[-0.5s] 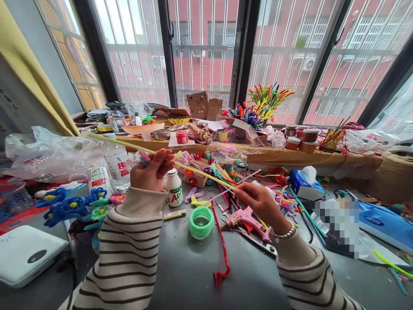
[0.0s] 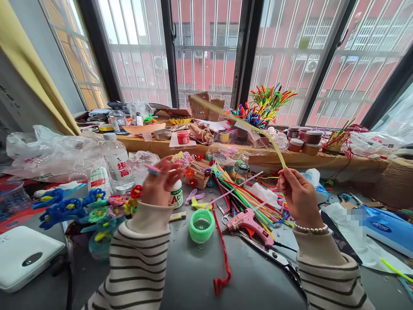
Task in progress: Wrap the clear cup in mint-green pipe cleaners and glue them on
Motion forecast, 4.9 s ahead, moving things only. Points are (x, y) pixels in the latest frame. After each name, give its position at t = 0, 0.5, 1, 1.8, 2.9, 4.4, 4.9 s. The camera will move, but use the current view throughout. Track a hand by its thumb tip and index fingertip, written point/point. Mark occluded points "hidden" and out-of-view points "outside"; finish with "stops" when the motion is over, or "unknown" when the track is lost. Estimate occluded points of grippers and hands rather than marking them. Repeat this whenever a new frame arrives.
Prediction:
pale yellow pipe cleaner: (248, 126) (233, 134) (178, 179) (184, 171) (229, 174) (237, 170) (235, 174)
left hand: (171, 163)/(171, 158) (201, 177)/(212, 179) (226, 183)/(225, 188) (230, 196)/(236, 186) (229, 177)/(233, 176) (230, 177)/(237, 172) (230, 178)/(234, 177)
right hand: (284, 170)/(280, 175) (271, 175)/(267, 181) (241, 190)/(241, 206) (240, 192)/(239, 194) (241, 179)/(239, 184) (241, 170)/(238, 174) (237, 172)/(238, 179)

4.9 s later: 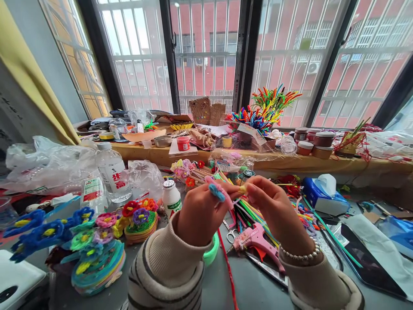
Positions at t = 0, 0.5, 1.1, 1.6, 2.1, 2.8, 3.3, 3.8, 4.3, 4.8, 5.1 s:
pale yellow pipe cleaner: (243, 189) (242, 192) (249, 195) (253, 198) (220, 197) (224, 206) (236, 204) (248, 202) (252, 201) (247, 195) (250, 194)
left hand: (237, 194)/(242, 192) (238, 199)/(243, 198) (250, 195)/(249, 210) (253, 196)/(252, 213) (252, 204)/(253, 199) (251, 204)/(252, 201) (256, 225)/(253, 234) (253, 218)/(251, 224) (244, 207)/(248, 208) (245, 201)/(246, 198) (247, 204)/(249, 210)
right hand: (246, 187)/(247, 194) (248, 190)/(251, 201) (254, 192)/(255, 200) (257, 195)/(257, 206) (259, 192)/(260, 208) (258, 192)/(261, 211) (251, 214)/(253, 228) (256, 202)/(260, 218) (258, 198)/(261, 209) (259, 190)/(260, 202) (261, 194)/(262, 208)

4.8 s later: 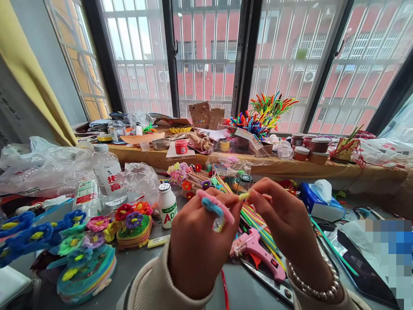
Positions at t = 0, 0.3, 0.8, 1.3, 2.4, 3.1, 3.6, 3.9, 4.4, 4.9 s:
pale yellow pipe cleaner: (240, 198) (243, 197) (247, 190) (256, 257) (298, 247) (333, 212) (329, 203) (319, 216) (313, 207) (320, 226)
left hand: (239, 205)/(240, 202) (240, 207)/(242, 213) (243, 204)/(246, 201) (252, 207)/(246, 208) (232, 191)/(231, 201) (233, 198)/(232, 204) (243, 197)/(244, 193) (242, 196)/(241, 191) (242, 198)/(240, 196) (243, 202)/(242, 196)
right hand: (252, 193)/(253, 206) (254, 197)/(255, 212) (257, 194)/(251, 206) (256, 193)/(252, 207) (239, 205)/(239, 202) (242, 199)/(242, 199) (249, 195)/(248, 196) (247, 197)/(249, 195) (249, 196)/(251, 199) (251, 198)/(256, 204)

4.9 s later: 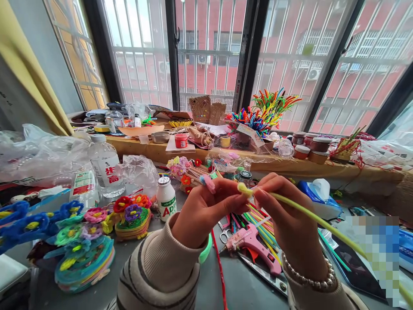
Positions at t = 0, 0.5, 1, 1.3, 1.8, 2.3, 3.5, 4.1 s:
pale yellow pipe cleaner: (326, 226) (327, 227) (288, 253) (274, 255) (236, 256) (223, 273) (252, 204) (240, 266)
left hand: (246, 200)/(246, 193) (239, 193)/(241, 187) (242, 195)/(227, 189) (246, 197)/(230, 187) (244, 201)/(240, 195) (236, 207)/(240, 207) (245, 212)/(250, 206) (250, 211)/(245, 199)
right hand: (254, 195)/(259, 202) (252, 198)/(253, 201) (244, 201)/(237, 198) (244, 200)/(237, 199) (252, 200)/(249, 204) (245, 208)/(245, 215) (258, 214)/(257, 224) (255, 209)/(252, 219)

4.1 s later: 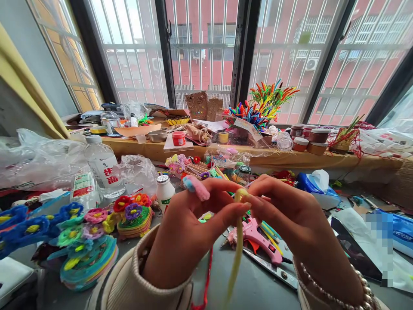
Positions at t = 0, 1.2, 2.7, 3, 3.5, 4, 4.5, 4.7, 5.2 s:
pale yellow pipe cleaner: (237, 257) (294, 239) (280, 153) (339, 162) (311, 168) (269, 178) (249, 196) (248, 196) (258, 254)
left hand: (246, 204)/(242, 192) (237, 186)/(238, 186) (241, 218)/(240, 224) (250, 199)/(244, 192) (259, 203)/(255, 197) (256, 202)/(248, 198) (249, 196)/(239, 193) (252, 196)/(241, 194) (259, 207)/(253, 205)
right hand: (252, 201)/(249, 211) (246, 202)/(242, 201) (245, 197)/(249, 209) (257, 185)/(255, 193) (262, 185)/(260, 204) (257, 181)/(253, 216) (256, 197)/(252, 191) (254, 202)/(248, 203) (246, 223)/(242, 226)

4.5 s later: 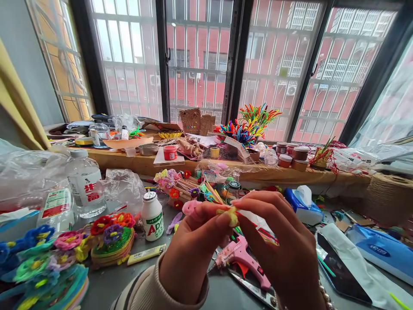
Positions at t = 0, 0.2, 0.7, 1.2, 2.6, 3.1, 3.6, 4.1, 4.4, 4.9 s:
pale yellow pipe cleaner: (232, 217) (231, 218) (238, 277) (236, 254) (240, 225) (237, 220) (239, 220) (245, 278) (230, 255) (238, 279)
left hand: (232, 218)/(224, 215) (234, 218)/(225, 215) (239, 229)/(233, 227) (237, 226)/(229, 225) (244, 230)/(239, 233) (241, 231)/(244, 233) (238, 229)/(242, 234) (237, 222)/(233, 261) (236, 220)/(230, 221) (239, 222)/(240, 228)
right hand: (240, 218)/(235, 212) (238, 223)/(232, 224) (229, 245)/(226, 248) (238, 233)/(240, 245) (248, 221)/(246, 239) (247, 223)/(247, 233) (249, 223)/(242, 234) (245, 223)/(247, 237) (238, 218)/(241, 232) (241, 216)/(242, 229)

